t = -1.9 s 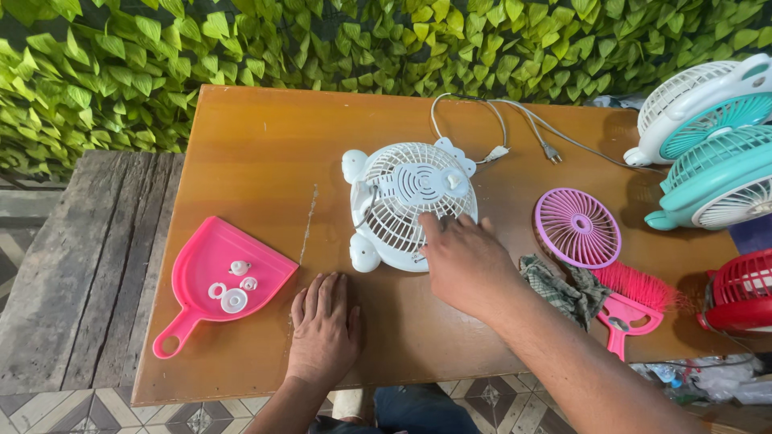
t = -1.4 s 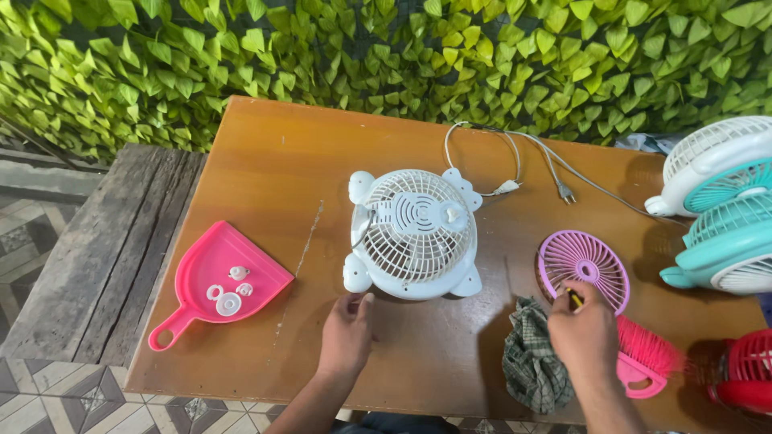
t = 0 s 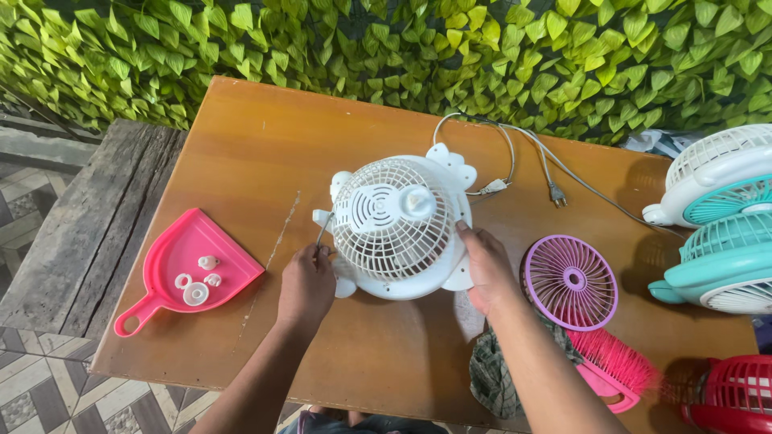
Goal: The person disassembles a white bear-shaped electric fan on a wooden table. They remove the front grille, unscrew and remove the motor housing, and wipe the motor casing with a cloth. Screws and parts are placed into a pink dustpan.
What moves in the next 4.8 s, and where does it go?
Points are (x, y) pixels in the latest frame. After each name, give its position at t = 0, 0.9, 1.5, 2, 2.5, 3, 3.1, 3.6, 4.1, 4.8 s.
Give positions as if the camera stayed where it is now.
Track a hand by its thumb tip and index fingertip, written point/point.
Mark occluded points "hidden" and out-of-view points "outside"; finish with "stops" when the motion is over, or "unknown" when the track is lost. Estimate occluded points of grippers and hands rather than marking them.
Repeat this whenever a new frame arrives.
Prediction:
white fan body with rear grille and motor: (398, 225) (439, 218) (379, 273) (375, 266) (381, 273) (380, 270) (379, 270) (378, 268) (379, 268) (367, 273)
white front fan frame with pink ears: hidden (463, 178) (389, 261) (388, 257) (394, 264) (390, 261) (389, 260) (387, 258) (390, 256) (415, 234)
fan power cord with white plug: (439, 130) (448, 121) (395, 150) stops
left hand: (325, 248)/(325, 253) (354, 246)/(351, 249) (276, 259)/(320, 245) (286, 281)/(308, 263) (296, 306)/(331, 286) (307, 304)/(331, 294) (307, 303)/(334, 294) (314, 306)/(335, 294) (320, 306)/(337, 297) (322, 304)/(338, 297)
right hand: (462, 226)/(453, 233) (468, 226)/(505, 190) (375, 345)/(372, 314) (364, 356)/(377, 315) (373, 375)/(382, 318) (375, 350)/(382, 315) (374, 350)/(382, 313) (372, 347)/(379, 311) (375, 346)/(383, 312) (442, 330)/(459, 293)

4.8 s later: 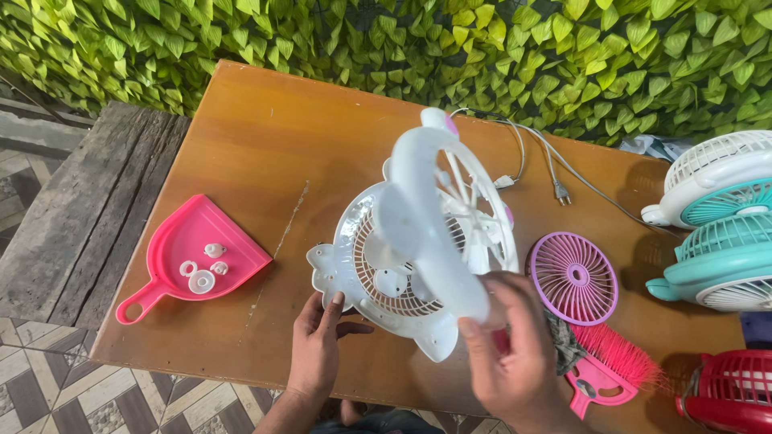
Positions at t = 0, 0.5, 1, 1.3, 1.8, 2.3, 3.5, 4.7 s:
white fan body with rear grille and motor: (388, 263) (400, 255) (408, 258) (410, 258) (410, 258) (398, 209) (373, 172) (370, 165)
white front fan frame with pink ears: (452, 223) (538, 220) (610, 226) (681, 207) (573, 238) (561, 243) (557, 239) (557, 239)
translucent fan blade: (392, 253) (406, 247) (409, 252) (413, 250) (413, 249) (399, 197) (377, 168) (373, 159)
left hand: (338, 294)/(353, 288) (348, 293)/(357, 286) (363, 294)/(365, 291) (361, 290)/(369, 288) (358, 279)/(369, 283) (333, 238)/(343, 233) (331, 205)/(342, 213) (311, 262)/(306, 262)
right hand: (468, 320)/(486, 284) (640, 272)/(606, 248) (731, 277)/(692, 250) (697, 260)/(723, 238) (552, 287)/(565, 257) (535, 287)/(553, 264) (425, 296)/(430, 289) (340, 308)/(343, 298)

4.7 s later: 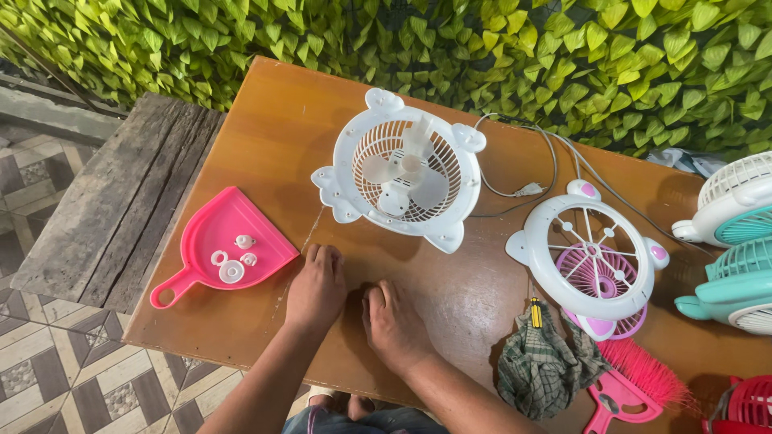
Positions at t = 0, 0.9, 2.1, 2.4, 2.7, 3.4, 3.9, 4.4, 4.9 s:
pink dustpan: (230, 244) (230, 244) (238, 258) (252, 260) (272, 278) (287, 292) (283, 286) (253, 265) (250, 266)
left hand: (340, 259)/(335, 258) (260, 298)/(258, 286) (187, 258)/(177, 242) (198, 264)/(201, 239) (227, 267)/(232, 240) (243, 278)/(247, 250) (243, 279)/(243, 252) (215, 258)/(217, 234) (323, 268)/(322, 248)
right hand: (367, 305)/(370, 295) (363, 298)/(369, 292) (370, 289)/(377, 285) (392, 284)/(396, 284) (405, 275)/(404, 276) (319, 261)/(320, 261) (313, 277)/(321, 266) (362, 300)/(374, 281) (451, 302)/(465, 282)

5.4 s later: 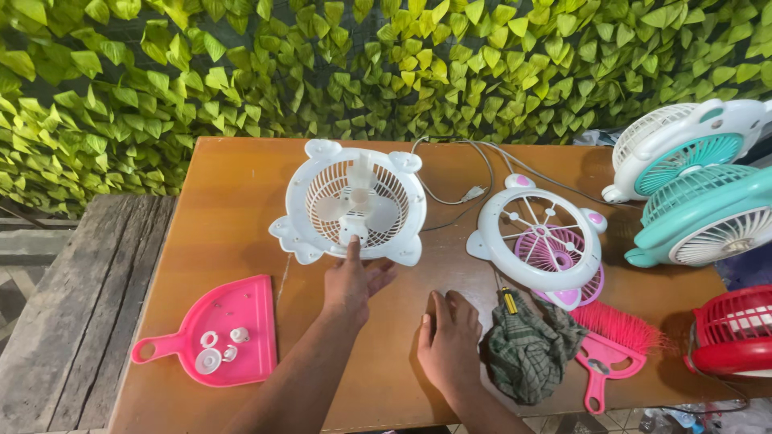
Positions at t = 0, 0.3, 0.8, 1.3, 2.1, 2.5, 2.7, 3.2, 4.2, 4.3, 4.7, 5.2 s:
white fan body with rear grille and motor: (356, 203) (344, 223) (353, 264) (340, 259) (370, 277) (384, 307) (386, 307) (378, 301) stops
translucent fan blade: (358, 197) (345, 216) (351, 258) (336, 254) (365, 268) (385, 298) (387, 300) (375, 286) (370, 299) stops
fan power cord with white plug: (470, 142) (470, 142) (470, 142) (470, 142) (421, 154) (411, 156) (417, 155) (409, 159) stops
left hand: (356, 242)/(366, 248) (335, 259)/(347, 258) (366, 313)/(376, 306) (332, 309)/(336, 305) (336, 331)/(344, 322) (338, 337)/(346, 354) (337, 333)/(341, 351) (327, 314)/(300, 308) (341, 326)/(346, 293) (341, 326)/(345, 295) (346, 326)/(345, 301) (348, 331)/(345, 311)
right hand: (425, 321)/(436, 294) (429, 330)/(439, 298) (431, 290)/(415, 294) (426, 302)/(418, 293) (415, 266)/(415, 249) (469, 228)/(470, 221) (461, 230)/(469, 222) (372, 313)/(387, 276) (373, 301)/(384, 294) (374, 301)/(384, 291) (364, 299)/(381, 288) (370, 300)/(388, 293)

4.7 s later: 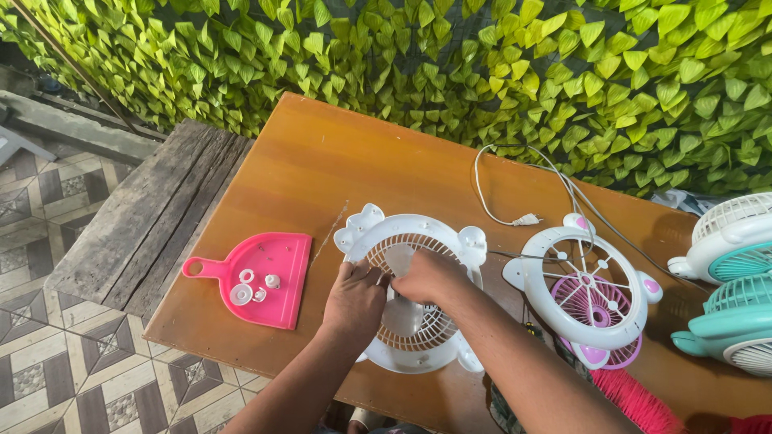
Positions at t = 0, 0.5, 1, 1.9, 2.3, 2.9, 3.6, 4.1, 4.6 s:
translucent fan blade: (403, 287) (405, 290) (406, 290) (407, 288) (443, 269) (587, 275) (597, 284) (591, 295) (591, 295)
yellow and black screwdriver: (534, 337) (534, 337) (534, 337) (534, 337) (534, 337) (534, 337) (534, 337) (533, 337) (568, 325)
left hand: (375, 304)/(380, 281) (375, 308)/(378, 290) (383, 299)/(385, 295) (379, 297)/(385, 294) (400, 314)/(386, 291) (392, 305)/(396, 262) (421, 310)/(404, 260) (415, 315)/(401, 257) (408, 316)/(393, 269)
right hand: (400, 285)/(417, 280) (404, 288)/(422, 287) (412, 290)/(429, 290) (410, 287)/(429, 285) (440, 269)/(471, 277) (563, 276)/(583, 298) (593, 296)/(610, 308) (528, 341)/(548, 342) (569, 324)/(576, 329)

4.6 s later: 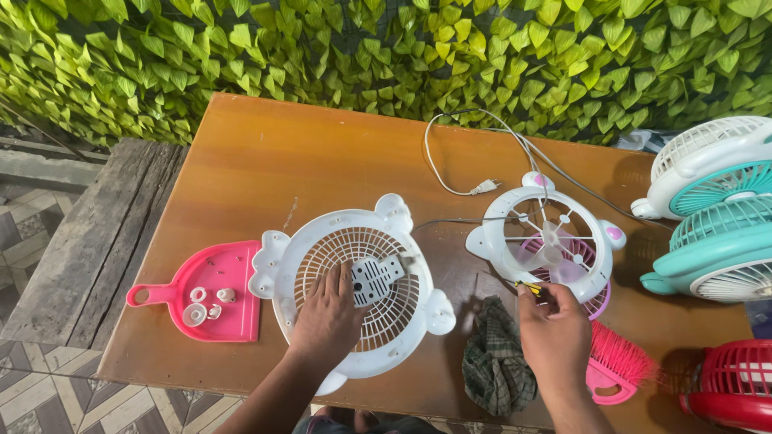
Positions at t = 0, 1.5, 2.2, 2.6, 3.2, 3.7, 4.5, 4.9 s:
white fan body with rear grille and motor: (352, 293) (356, 300) (355, 297) (356, 286) (353, 285) (347, 284) (350, 264) (350, 261)
yellow and black screwdriver: (526, 288) (442, 287) (432, 271) (407, 253) hidden hidden hidden hidden
left hand: (367, 308)/(344, 262) (362, 314)/(350, 268) (365, 313)/(349, 264) (364, 306)/(350, 258) (363, 308)/(348, 259) (352, 305)/(342, 256) (359, 290)/(347, 243) (358, 287)/(347, 241)
right hand: (524, 288)/(533, 291) (438, 297)/(443, 279) (426, 283)/(433, 262) (403, 259)/(414, 244) (401, 252)/(400, 226) (365, 248)/(383, 229) (392, 232)/(406, 225) (390, 229)/(398, 217)

